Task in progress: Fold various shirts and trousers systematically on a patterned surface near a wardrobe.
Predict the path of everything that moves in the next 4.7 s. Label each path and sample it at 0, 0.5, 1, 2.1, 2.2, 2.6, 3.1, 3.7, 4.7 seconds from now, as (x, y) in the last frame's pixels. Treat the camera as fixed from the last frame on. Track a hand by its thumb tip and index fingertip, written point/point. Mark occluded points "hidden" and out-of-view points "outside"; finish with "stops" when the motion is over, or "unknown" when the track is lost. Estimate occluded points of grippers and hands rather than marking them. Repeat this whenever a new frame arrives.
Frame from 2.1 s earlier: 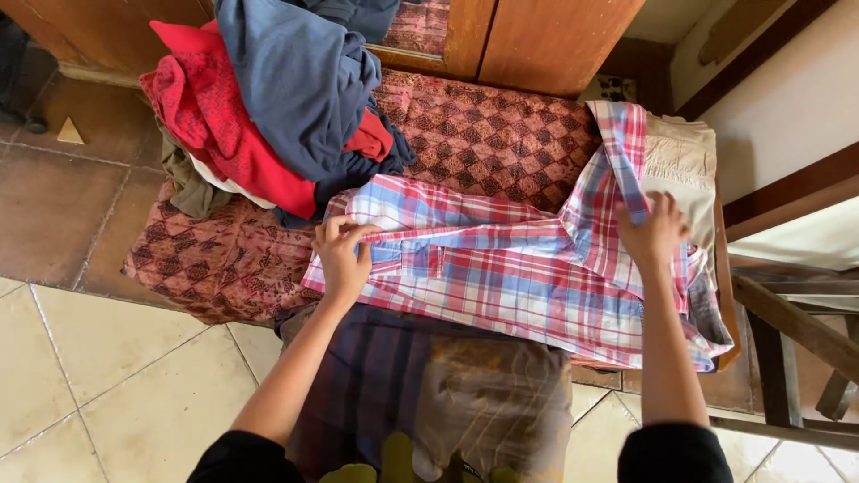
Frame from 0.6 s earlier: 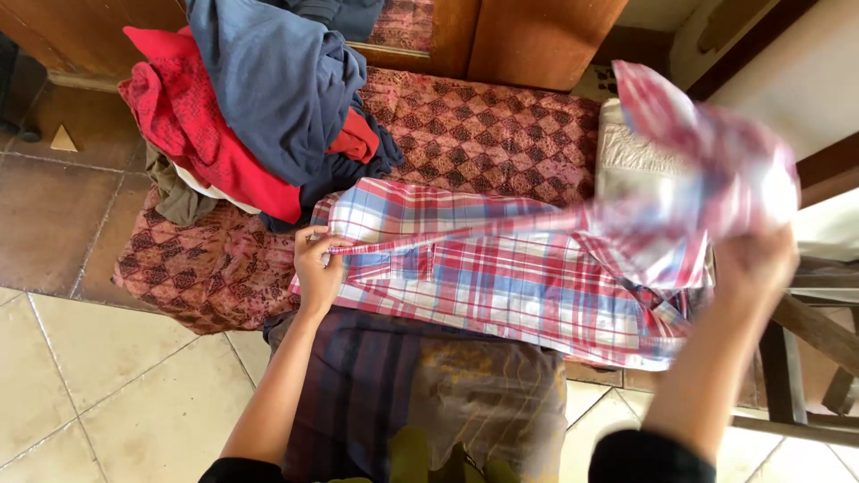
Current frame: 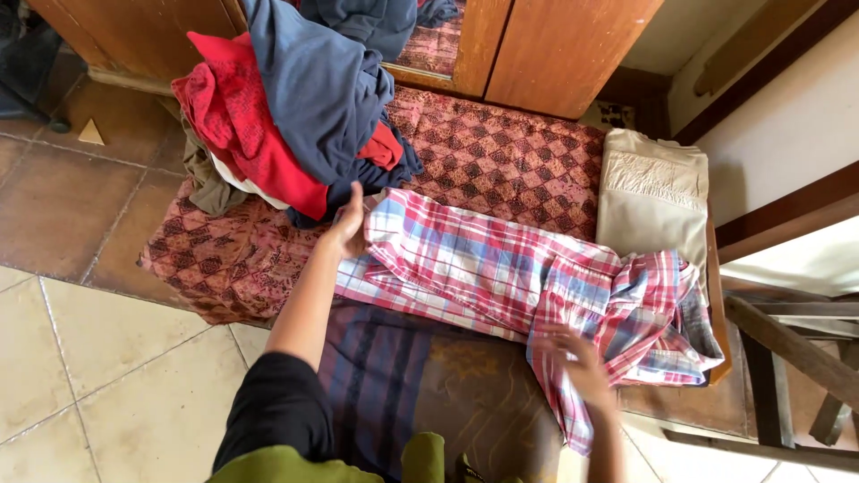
red, white and blue plaid shirt: (523, 279) (517, 275) (511, 268) (509, 272) (514, 272) (508, 270) (509, 267) (509, 265) (514, 271)
left hand: (357, 187)/(391, 217) (385, 186)/(368, 181) (368, 207)/(340, 185) (423, 211)/(417, 186) (423, 212)/(417, 187) (425, 211)/(419, 185) (422, 208)/(416, 182) (421, 206)/(415, 180) (480, 227)/(481, 206)
right hand: (549, 362)/(541, 335) (515, 332)/(514, 327) (573, 334)/(610, 333) (631, 366)/(635, 379) (665, 319)/(669, 328) (692, 250)/(693, 257) (765, 265)/(746, 270) (661, 253)/(676, 255) (639, 267)/(647, 248)

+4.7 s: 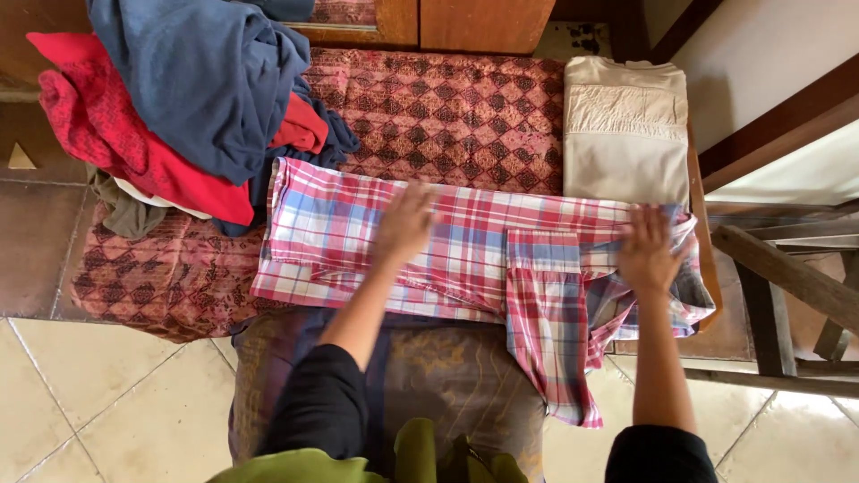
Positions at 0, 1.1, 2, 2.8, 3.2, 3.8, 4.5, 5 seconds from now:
red, white and blue plaid shirt: (483, 252) (491, 255) (489, 251) (487, 250) (482, 249) (485, 251) (470, 264) (463, 291)
left hand: (438, 211)/(437, 187) (310, 187)/(287, 184) (441, 232)/(435, 201) (416, 229)/(409, 200) (417, 230)/(409, 198) (416, 231)/(410, 200) (482, 334)/(476, 282) outside
right hand: (619, 228)/(626, 204) (555, 225)/(566, 204) (554, 221)/(565, 199) (599, 233)/(613, 205) (580, 230)/(592, 201) (689, 210)/(692, 213) (666, 389)/(697, 378) outside

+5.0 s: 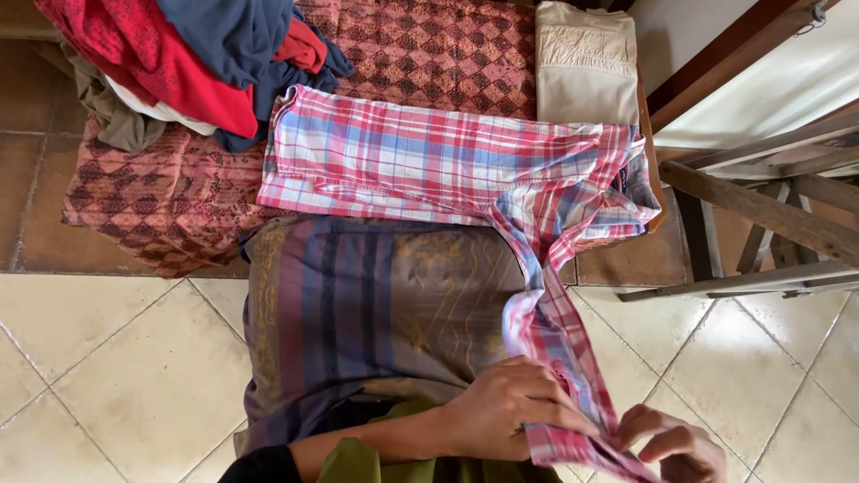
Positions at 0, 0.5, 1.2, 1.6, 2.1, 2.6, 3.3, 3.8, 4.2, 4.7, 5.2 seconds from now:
red, white and blue plaid shirt: (459, 164) (455, 173) (457, 173) (454, 164) (457, 179) (460, 178) (455, 186) (441, 183) stops
left hand: (546, 442)/(582, 431) outside (612, 472)/(635, 467) (651, 356)/(657, 331) (225, 40)/(237, 42) (246, 121)/(235, 119) (458, 234)/(472, 227) (500, 244)/(495, 196) (487, 238)/(505, 206) (492, 228)/(490, 193) (494, 225)/(495, 196)
right hand: (657, 478)/(645, 459) (559, 309)/(558, 295) (544, 232)/(544, 221) (510, 228)/(503, 218) (576, 179)/(568, 183) (573, 155)/(583, 155) (590, 151)/(600, 162) (601, 164)/(607, 158) (601, 162)/(602, 160) (480, 207)/(480, 182) (552, 169)/(558, 150)

